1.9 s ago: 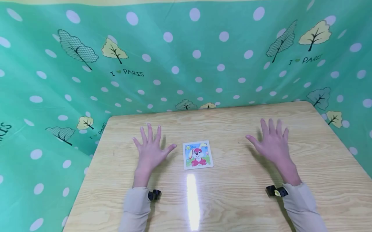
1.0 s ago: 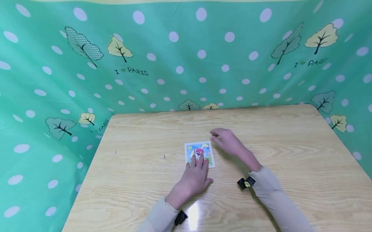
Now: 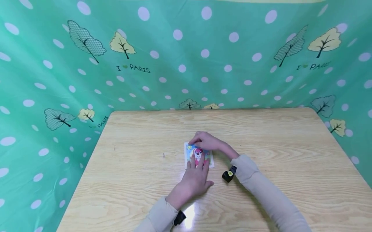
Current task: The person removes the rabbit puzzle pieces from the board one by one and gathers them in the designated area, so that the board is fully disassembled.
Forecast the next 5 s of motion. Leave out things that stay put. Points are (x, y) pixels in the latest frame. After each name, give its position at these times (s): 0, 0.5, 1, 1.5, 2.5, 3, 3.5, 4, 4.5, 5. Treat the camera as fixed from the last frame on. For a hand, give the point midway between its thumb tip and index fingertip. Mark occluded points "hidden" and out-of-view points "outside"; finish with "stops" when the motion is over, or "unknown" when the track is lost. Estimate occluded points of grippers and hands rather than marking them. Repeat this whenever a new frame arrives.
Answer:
blue puzzle piece with yellow sun: (190, 148) (190, 148) (190, 148) (190, 148) (189, 148) (193, 143) (212, 138) (220, 140) (228, 143) (237, 145)
right hand: (189, 145) (189, 144) (189, 144) (187, 143) (186, 145) (191, 135) (211, 137) (230, 149) (228, 143) (206, 142)

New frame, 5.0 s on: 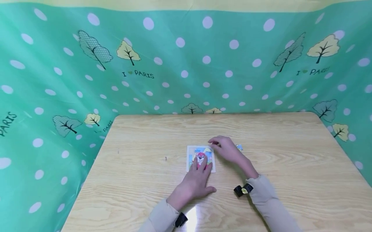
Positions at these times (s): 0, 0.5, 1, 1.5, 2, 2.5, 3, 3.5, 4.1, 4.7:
blue puzzle piece with pink edge: (199, 151) (199, 151) (199, 151) (199, 151) (199, 151) (199, 150) (201, 145) (229, 135) (243, 141) (248, 145)
right hand: (208, 145) (200, 149) (200, 149) (201, 148) (200, 147) (199, 149) (200, 146) (228, 131) (243, 139) (248, 139)

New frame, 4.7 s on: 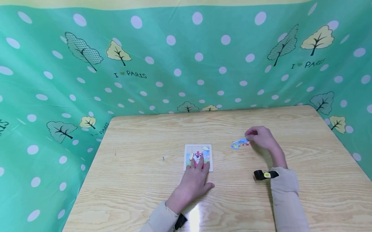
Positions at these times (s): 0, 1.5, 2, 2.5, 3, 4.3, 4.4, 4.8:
right hand: (245, 136) (204, 148) (203, 147) (202, 149) (202, 150) stops

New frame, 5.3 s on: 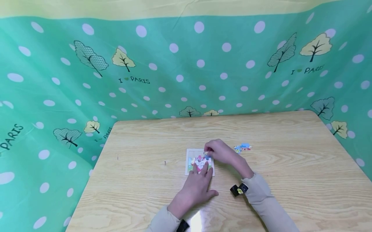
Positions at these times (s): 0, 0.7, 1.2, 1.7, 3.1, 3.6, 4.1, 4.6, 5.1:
blue puzzle piece with cream ear tip: (207, 155) (207, 154) (206, 154) (207, 154) (207, 156) (208, 158) (213, 142) (238, 136) (247, 135)
right hand: (204, 155) (204, 152) (204, 152) (206, 152) (205, 154) (207, 160) (213, 142) (237, 133) (248, 132)

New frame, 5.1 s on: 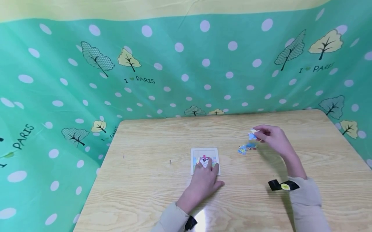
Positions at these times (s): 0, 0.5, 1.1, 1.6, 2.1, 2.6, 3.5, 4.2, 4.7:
blue puzzle piece with cream ear tip: (253, 135) (261, 139) (264, 149) stops
puzzle piece with drooping rabbit ear: (196, 160) (196, 160) (196, 160) (196, 160) (196, 160) (196, 160) hidden (199, 161) (216, 140)
left hand: (219, 175) (218, 176) (218, 179) (212, 182) (216, 183) (215, 181) (216, 182) stops
right hand: (254, 132) (262, 137) (266, 136) (251, 137) (213, 147) (195, 156) (191, 158) (193, 153) (214, 137)

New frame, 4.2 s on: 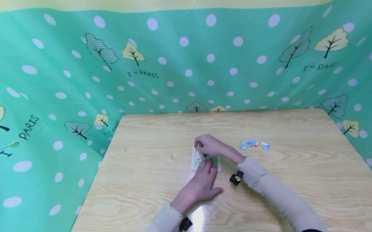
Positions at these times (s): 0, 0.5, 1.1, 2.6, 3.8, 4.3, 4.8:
puzzle piece with drooping rabbit ear: (201, 157) (218, 137) (246, 132) (239, 146) stops
right hand: (195, 149) (216, 133) (247, 133) (238, 138) (205, 153) stops

